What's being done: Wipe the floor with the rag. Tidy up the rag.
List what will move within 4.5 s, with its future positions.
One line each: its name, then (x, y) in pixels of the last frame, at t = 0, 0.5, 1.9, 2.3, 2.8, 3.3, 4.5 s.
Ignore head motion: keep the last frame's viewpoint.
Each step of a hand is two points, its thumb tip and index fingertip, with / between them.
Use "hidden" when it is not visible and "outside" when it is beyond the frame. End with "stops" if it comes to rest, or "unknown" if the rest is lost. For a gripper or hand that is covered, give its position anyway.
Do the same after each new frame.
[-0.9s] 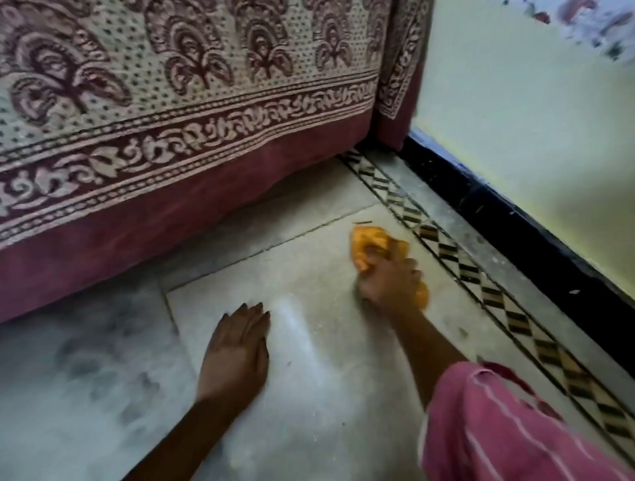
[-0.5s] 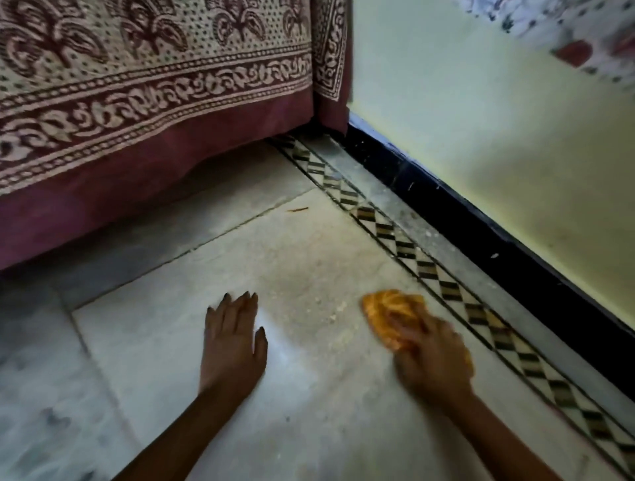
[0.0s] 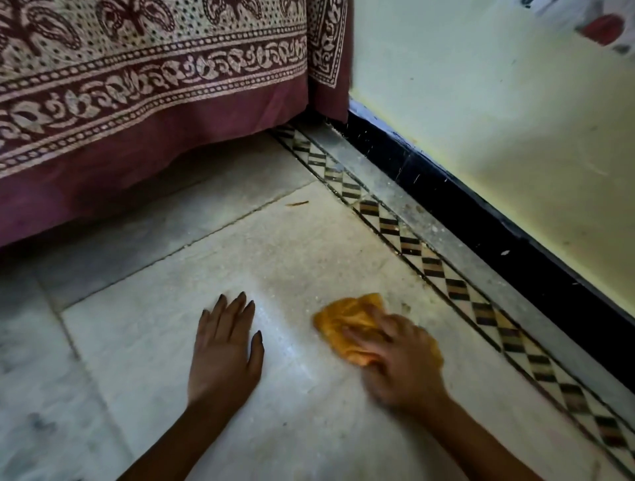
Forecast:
orange patterned rag: (369, 330) (265, 247) (458, 373) (372, 310) (402, 301) (321, 358) outside
left hand: (257, 331)/(249, 305) (256, 331)/(239, 299) (321, 368)/(314, 346) (310, 380)/(305, 358) (277, 393)/(273, 367) (272, 363)/(268, 320) outside
right hand: (362, 364)/(341, 322) (253, 267)/(239, 240) (445, 397)/(430, 357) (357, 327)/(350, 291) (380, 317)/(380, 284) (318, 328)/(340, 293) unknown

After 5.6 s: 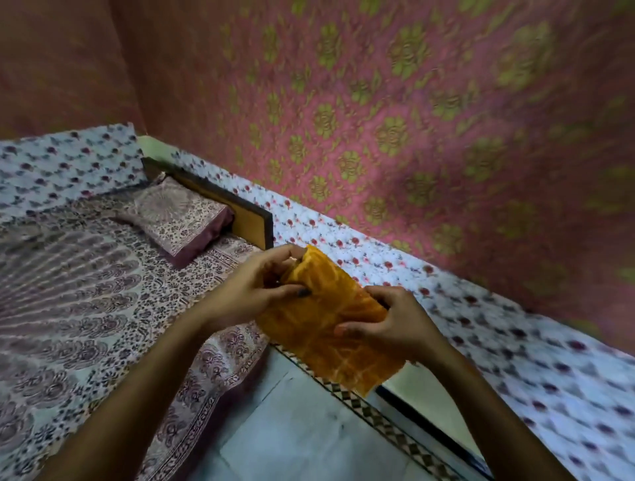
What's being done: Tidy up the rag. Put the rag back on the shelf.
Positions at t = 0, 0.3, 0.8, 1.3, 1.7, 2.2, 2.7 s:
orange patterned rag: (330, 319) outside hidden hidden hidden hidden hidden
left hand: (314, 288)/(322, 269) outside unknown
right hand: (334, 330)/(339, 306) outside unknown

